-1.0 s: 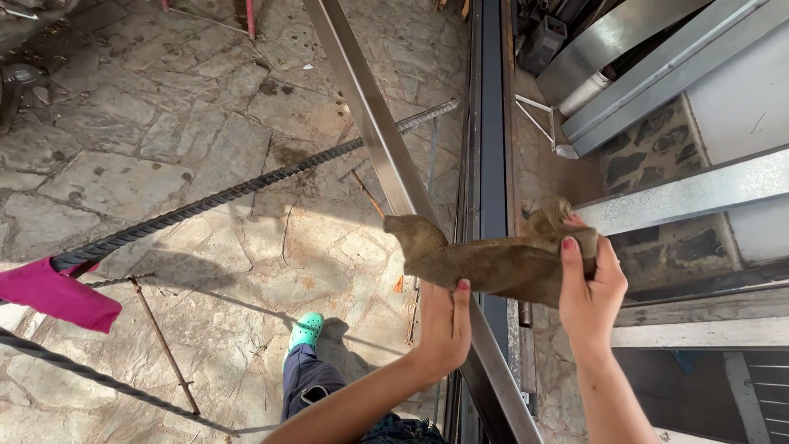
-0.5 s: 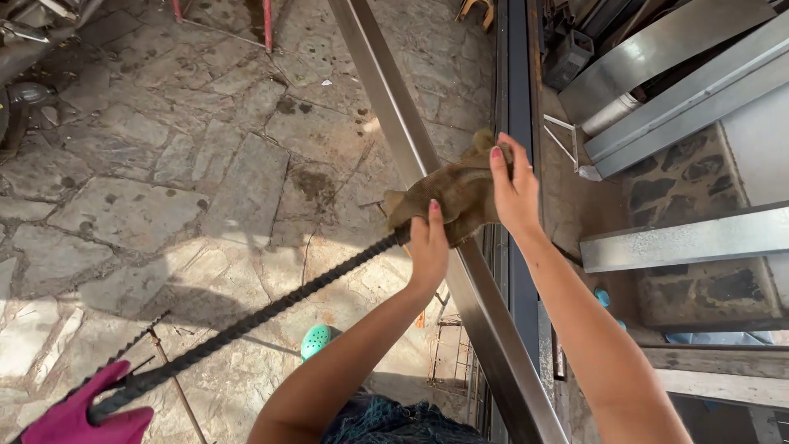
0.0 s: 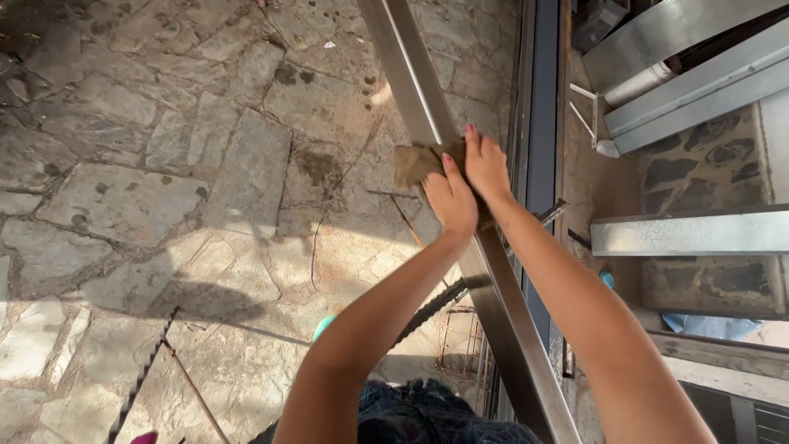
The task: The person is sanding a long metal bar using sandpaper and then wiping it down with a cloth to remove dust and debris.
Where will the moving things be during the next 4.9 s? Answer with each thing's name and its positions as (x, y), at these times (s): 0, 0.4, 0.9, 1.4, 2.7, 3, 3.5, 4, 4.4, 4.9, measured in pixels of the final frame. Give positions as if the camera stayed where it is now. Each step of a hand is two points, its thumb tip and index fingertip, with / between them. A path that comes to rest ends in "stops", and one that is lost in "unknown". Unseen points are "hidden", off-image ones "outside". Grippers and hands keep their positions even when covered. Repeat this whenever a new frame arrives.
olive-brown cloth rag: (438, 168) (426, 146) (480, 267) (429, 155) (405, 142) (367, 30) (458, 214) (375, 42) (389, 97) (460, 231)
left hand: (448, 160)/(454, 170) (427, 165)/(415, 180) (430, 222)/(454, 251) (403, 154)/(442, 150) (332, 249)/(340, 242) (324, 292)/(329, 276) (340, 321)/(348, 292) (336, 322)/(341, 286) (329, 254)/(330, 223) (449, 242)/(425, 237)
right hand: (461, 128)/(472, 141) (420, 100)/(439, 140) (491, 272)/(529, 229) (424, 164)/(443, 114) (407, 136)/(400, 97) (382, 35)/(358, 12) (470, 278)/(439, 252) (378, 58)/(357, 13) (396, 123)/(382, 92) (495, 211)/(488, 184)

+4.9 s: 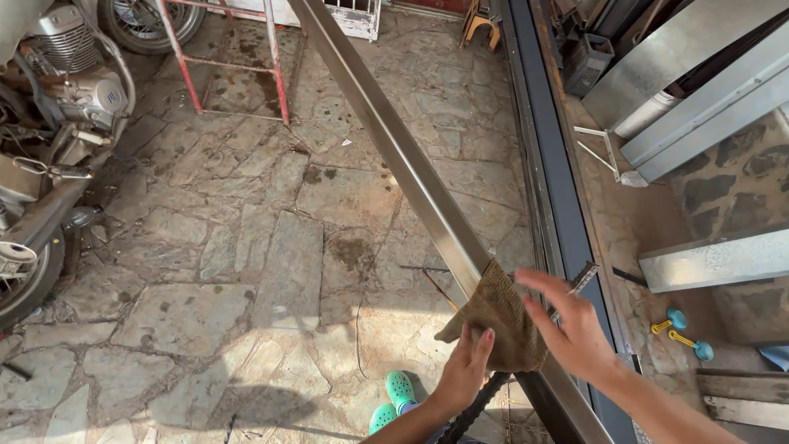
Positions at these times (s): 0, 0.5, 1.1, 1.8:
olive-brown cloth rag: (499, 321) (464, 252) (469, 248) (428, 192)
left hand: (490, 333)/(466, 324) (463, 239)/(427, 242) (470, 225)/(445, 245) (428, 162)/(414, 185)
right hand: (528, 302)/(517, 276) (443, 203)/(452, 232) (452, 205)/(450, 225) (406, 149)/(411, 167)

